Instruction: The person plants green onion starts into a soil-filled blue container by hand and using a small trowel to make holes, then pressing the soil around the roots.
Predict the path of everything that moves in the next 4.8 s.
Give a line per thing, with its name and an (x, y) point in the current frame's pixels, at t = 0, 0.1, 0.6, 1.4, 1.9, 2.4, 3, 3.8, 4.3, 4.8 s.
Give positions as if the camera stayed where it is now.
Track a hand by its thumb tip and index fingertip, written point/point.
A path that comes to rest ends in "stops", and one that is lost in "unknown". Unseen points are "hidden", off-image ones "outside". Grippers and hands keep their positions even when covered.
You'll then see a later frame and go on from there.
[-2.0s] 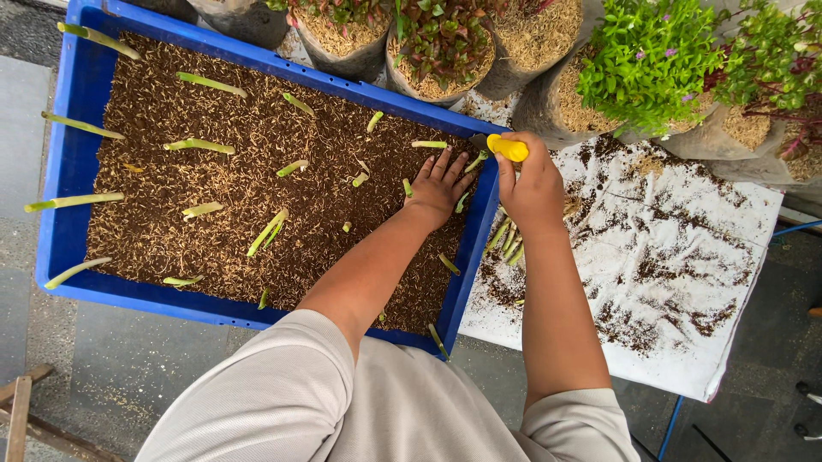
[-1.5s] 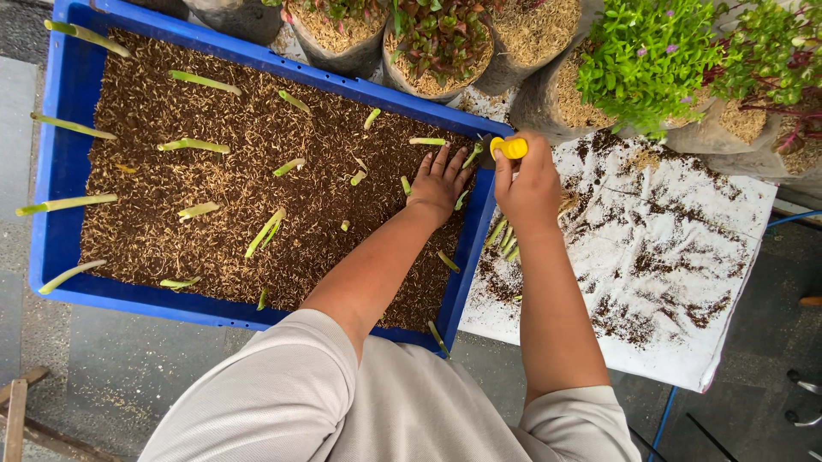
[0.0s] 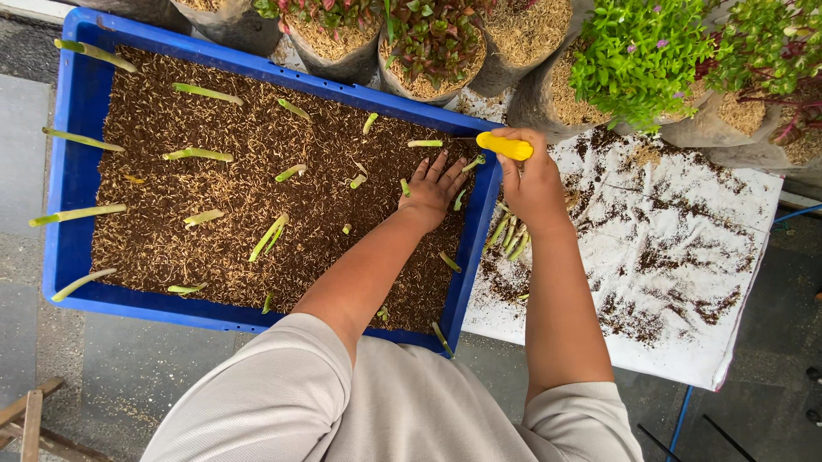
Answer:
small trowel with yellow handle: (489, 141) (492, 142) (497, 146) (508, 145) (547, 160) (501, 204) (499, 202) (504, 191) (508, 179) (500, 194)
left hand: (437, 200)/(462, 175) (438, 201)/(463, 175) (441, 201)/(461, 178) (438, 201)/(459, 173) (442, 198)/(462, 171) (453, 182)/(473, 149) (475, 165)/(474, 157) (467, 169)/(471, 159) (454, 178)/(469, 164) (451, 187)/(470, 165)
right hand: (502, 151)/(512, 140) (505, 151)/(514, 139) (511, 151)/(523, 137) (524, 150)/(538, 135) (568, 169)/(593, 161) (510, 197)/(532, 194) (506, 200)/(528, 200) (513, 187)/(534, 186) (513, 180)/(533, 177) (517, 188)/(542, 192)

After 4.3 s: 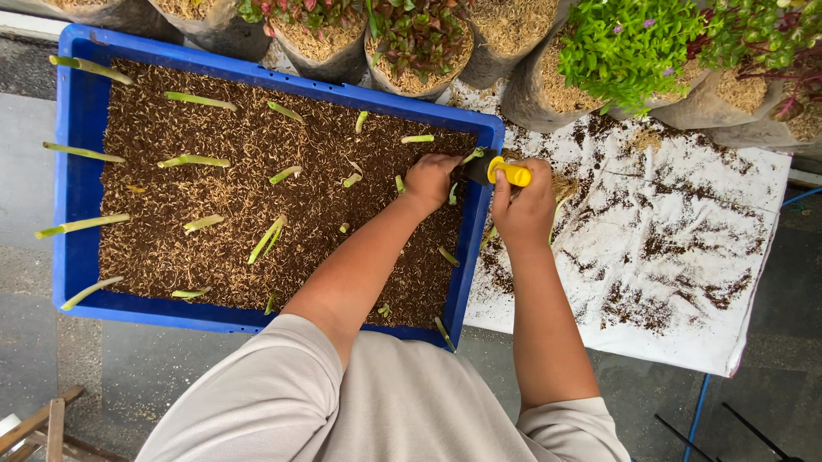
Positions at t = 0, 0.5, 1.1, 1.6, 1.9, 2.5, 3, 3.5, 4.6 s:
small trowel with yellow handle: (496, 169) (490, 184) (482, 184) (493, 170) (498, 157) (478, 128) (474, 136) (550, 162) (550, 233)
left hand: (447, 172)/(462, 157) (445, 181)/(463, 158) (444, 178)/(464, 155) (442, 180)/(461, 156) (442, 184)/(461, 159) (438, 186)/(459, 161) (438, 201)/(443, 172) (440, 191)/(448, 157) (437, 194)/(448, 171)
right hand: (501, 169)/(521, 165) (506, 178)/(531, 180) (488, 178)/(512, 179) (499, 170)/(522, 165) (508, 161)/(527, 149) (492, 132)/(501, 114) (488, 142)/(496, 125) (573, 184)/(594, 179) (582, 256)/(594, 260)

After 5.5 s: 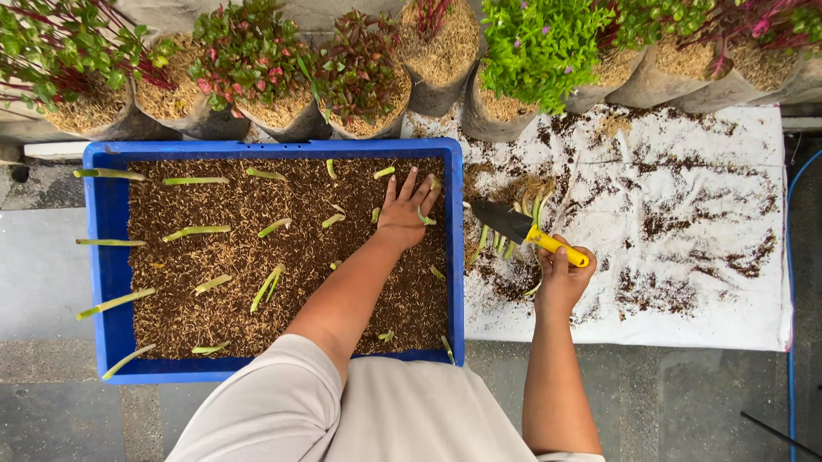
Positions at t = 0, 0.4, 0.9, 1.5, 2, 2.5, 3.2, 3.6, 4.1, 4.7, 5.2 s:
small trowel with yellow handle: (530, 232) (531, 230) (534, 217) (542, 237) (541, 246) (536, 237) (538, 241) (523, 263) (495, 269) (493, 315) (367, 294)
left hand: (413, 216)/(437, 188) (413, 222)/(434, 197) (415, 220)/(437, 199) (414, 226)/(434, 207) (416, 216)/(418, 183) (425, 219)/(425, 183) (415, 230)/(428, 201) (402, 249)/(415, 244) (342, 290)/(336, 300) (329, 319)/(335, 296) (318, 309)/(329, 285)
right hand: (564, 248)/(577, 249) (566, 246)/(580, 246) (572, 234)/(587, 234) (579, 259)/(593, 259) (577, 266)/(591, 269) (572, 257)/(586, 257) (574, 260)/(588, 262) (551, 292)/(557, 293) (505, 301)/(512, 292) (510, 354)/(502, 342) (377, 318)/(389, 304)

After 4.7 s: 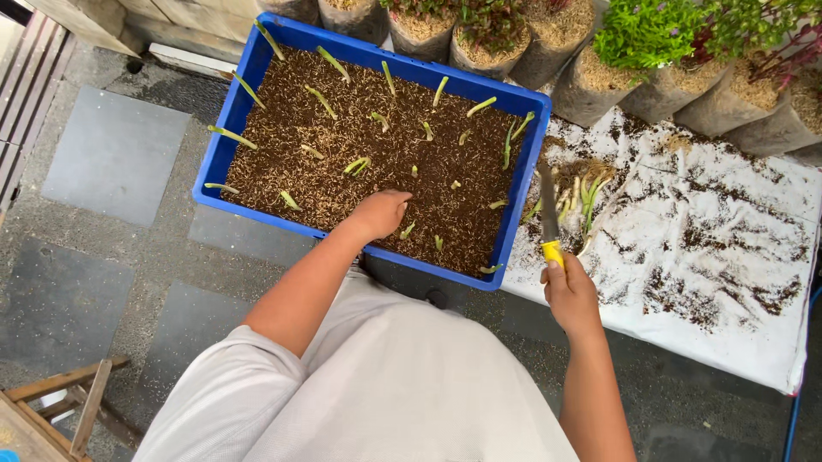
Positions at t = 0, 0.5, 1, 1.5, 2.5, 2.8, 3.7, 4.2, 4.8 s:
small trowel with yellow handle: (550, 231) (432, 180) (421, 160) (432, 149) (452, 142) (474, 154) stops
left hand: (403, 203)/(409, 193) (384, 209)/(396, 196) (376, 218)/(399, 201) (384, 199)/(398, 186) (406, 159)/(422, 144) (403, 160)/(420, 144) (440, 167)/(454, 157) (441, 173)/(451, 162) (442, 163)/(455, 152)
right hand: (558, 264)/(548, 261) (446, 211)/(455, 209) (433, 194)/(439, 182) (442, 186)/(449, 173) (466, 187)/(468, 176) (483, 193)/(487, 181) (481, 195)/(482, 180) (490, 192)/(491, 177) (484, 194)/(486, 177)

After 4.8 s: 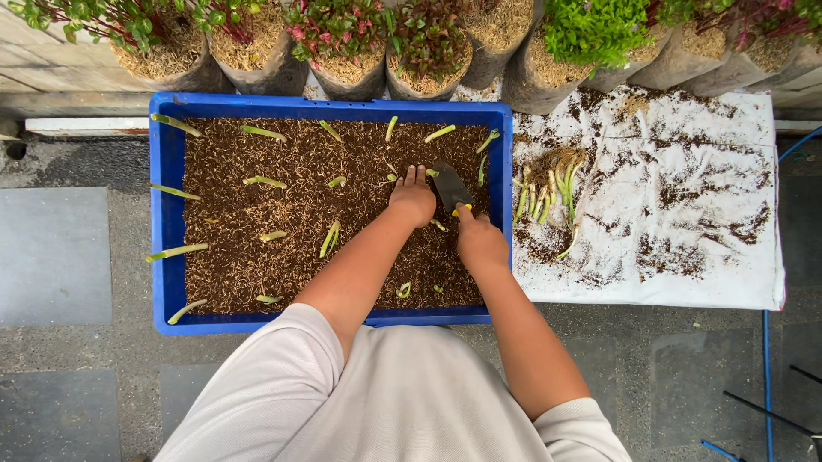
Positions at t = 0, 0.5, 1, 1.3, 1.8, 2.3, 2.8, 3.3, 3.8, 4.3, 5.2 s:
small trowel with yellow handle: (456, 200) (457, 206) (458, 212) (497, 233) (546, 235) (527, 235) (519, 243) (519, 243) (519, 243) (519, 243) (522, 224)
left hand: (415, 206)/(423, 187) (417, 208)/(429, 187) (410, 211)/(427, 183) (415, 210)/(432, 183) (417, 217)/(435, 191) (471, 272)/(473, 250) (449, 267)/(458, 234) (447, 269)/(460, 235) (457, 260)/(458, 233) (463, 238)/(463, 216) (459, 228)/(469, 197)
right hand: (467, 227)/(463, 206) (465, 234)/(460, 214) (467, 235)/(465, 216) (513, 266)/(503, 242) (541, 266)/(544, 246) (525, 266)/(528, 242) (545, 296)/(539, 275) (512, 234)/(490, 217) (505, 213)/(491, 214) (515, 200)/(498, 196) (527, 259)/(519, 245)

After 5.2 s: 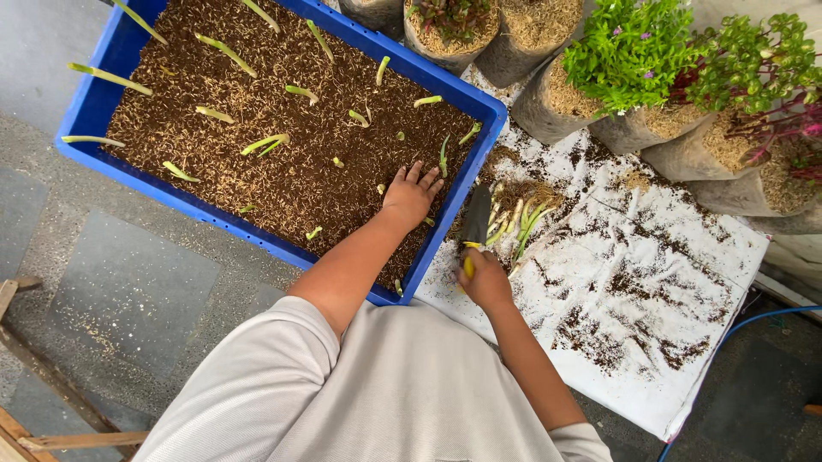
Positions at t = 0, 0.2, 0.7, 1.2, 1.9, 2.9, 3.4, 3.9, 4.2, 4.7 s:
small trowel with yellow handle: (473, 234) (490, 233) (509, 235) (415, 235) (395, 212) (401, 204) (402, 192) (401, 202) (398, 206) (392, 207)
left hand: (412, 207)/(438, 184) (411, 210)/(439, 186) (411, 212)/(445, 187) (386, 184)/(409, 187) (397, 168)/(417, 163) (406, 176)/(421, 171) (401, 177)/(412, 170) (349, 172)/(379, 167) (295, 174)/(337, 171) (269, 193)/(309, 187)
right hand: (461, 270)/(462, 254) (493, 270)/(486, 252) (526, 274)/(521, 252) (412, 261)/(420, 241) (371, 238)/(382, 216) (374, 227)/(386, 207) (375, 220)/(384, 200) (381, 232)/(386, 210) (379, 238)/(384, 215) (380, 239)/(381, 218)

